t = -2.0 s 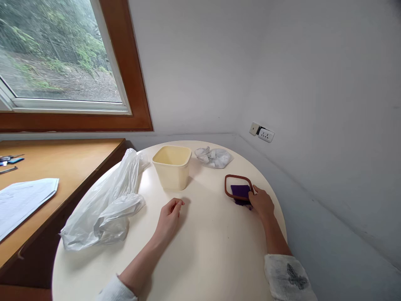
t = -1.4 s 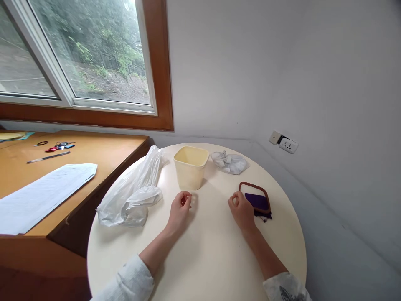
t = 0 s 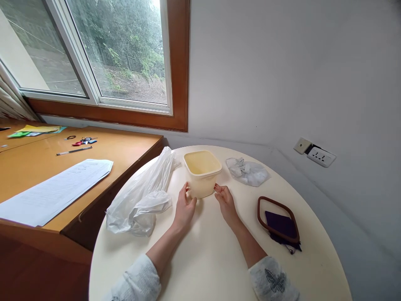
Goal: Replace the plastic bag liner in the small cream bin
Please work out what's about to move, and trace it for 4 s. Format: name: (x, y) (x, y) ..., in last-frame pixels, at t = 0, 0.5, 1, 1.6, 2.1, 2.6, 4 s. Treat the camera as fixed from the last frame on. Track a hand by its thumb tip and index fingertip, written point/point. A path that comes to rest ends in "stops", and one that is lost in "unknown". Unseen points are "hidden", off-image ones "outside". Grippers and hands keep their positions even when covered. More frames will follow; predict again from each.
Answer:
small cream plastic bin: (202, 174) (207, 182) (212, 184) stops
large white plastic bag: (142, 199) (142, 199) (142, 199) (142, 199) (142, 199) hidden (217, 243)
left hand: (196, 196)/(189, 181) (204, 200)/(197, 186) (207, 202)/(199, 187) (204, 204)/(198, 187) (177, 190)/(173, 174) unknown
right hand: (215, 193)/(217, 193) (219, 207)/(221, 210) (221, 213)/(229, 218) (225, 209)/(234, 216) (228, 207)/(238, 218) (232, 204)/(233, 205) (209, 254)/(199, 247)

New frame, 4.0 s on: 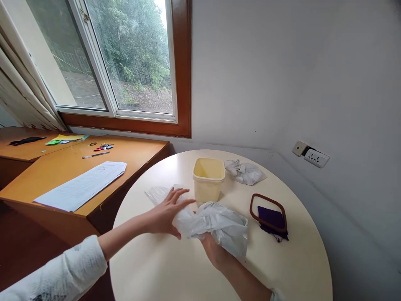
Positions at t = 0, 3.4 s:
large white plastic bag: (207, 221) (209, 191)
left hand: (180, 232)/(193, 204) (167, 197)/(173, 194)
right hand: (198, 224)/(192, 221) (241, 181)/(242, 170)

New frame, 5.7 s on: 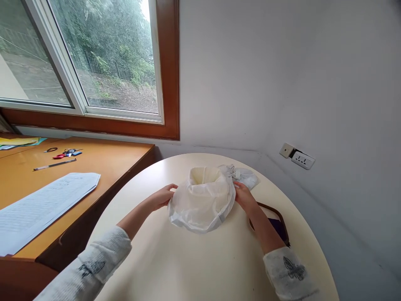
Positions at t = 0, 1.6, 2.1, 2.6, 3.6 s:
small cream plastic bin: (204, 192) (201, 202) (206, 212) stops
large white plastic bag: (202, 201) (200, 211) (205, 219) stops
left hand: (183, 195)/(183, 189) (190, 199)/(194, 202) unknown
right hand: (231, 186)/(232, 180) (216, 207)/(214, 198) (219, 217)/(216, 205) (217, 220)/(214, 208) (221, 215)/(218, 203)

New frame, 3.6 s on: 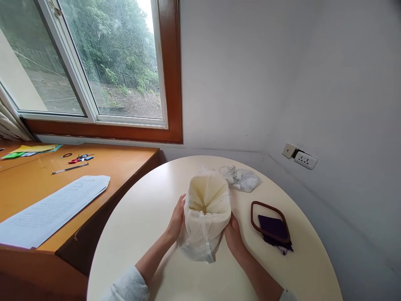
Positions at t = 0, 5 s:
left hand: (187, 200)/(193, 197) (204, 225)/(202, 221)
right hand: (221, 213)/(218, 202) (215, 224)/(212, 223)

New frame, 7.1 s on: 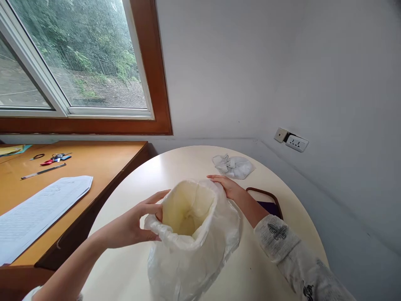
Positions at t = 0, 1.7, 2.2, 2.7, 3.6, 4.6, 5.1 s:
small cream plastic bin: (189, 226) (195, 206) (195, 210) (192, 201) (182, 180) stops
large white plastic bag: (193, 237) (197, 218) (197, 221) (194, 217) (183, 187) stops
left hand: (165, 232)/(159, 232) (181, 226)/(177, 236) (187, 229)/(181, 240) (182, 219)/(182, 225) (186, 182)/(187, 168) (197, 226)/(196, 233) (195, 223)/(191, 228)
right hand: (209, 182)/(206, 178) (198, 216)/(200, 223) unknown

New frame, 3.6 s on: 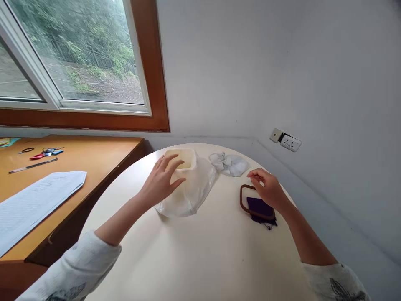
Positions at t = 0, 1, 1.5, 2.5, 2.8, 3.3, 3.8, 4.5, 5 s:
brown square rim ring: (258, 201) (258, 201) (255, 201) (205, 201) (206, 201) (193, 181) (170, 140) (175, 152) (175, 154)
left hand: (184, 178)/(184, 164) (193, 221)/(192, 227) (191, 217)/(187, 222) (194, 216)/(195, 221) (193, 213)/(193, 219) (176, 196)/(180, 197) (160, 142)/(161, 140) (163, 160)/(169, 160) (164, 161)/(168, 154)
right hand: (253, 178)/(249, 178) (247, 200)/(249, 202) (241, 201)/(244, 199) (204, 231)/(194, 227) (200, 233)/(192, 226) (223, 197)/(227, 179) (190, 161)/(188, 143) (190, 168)/(192, 168) (191, 165)/(191, 170)

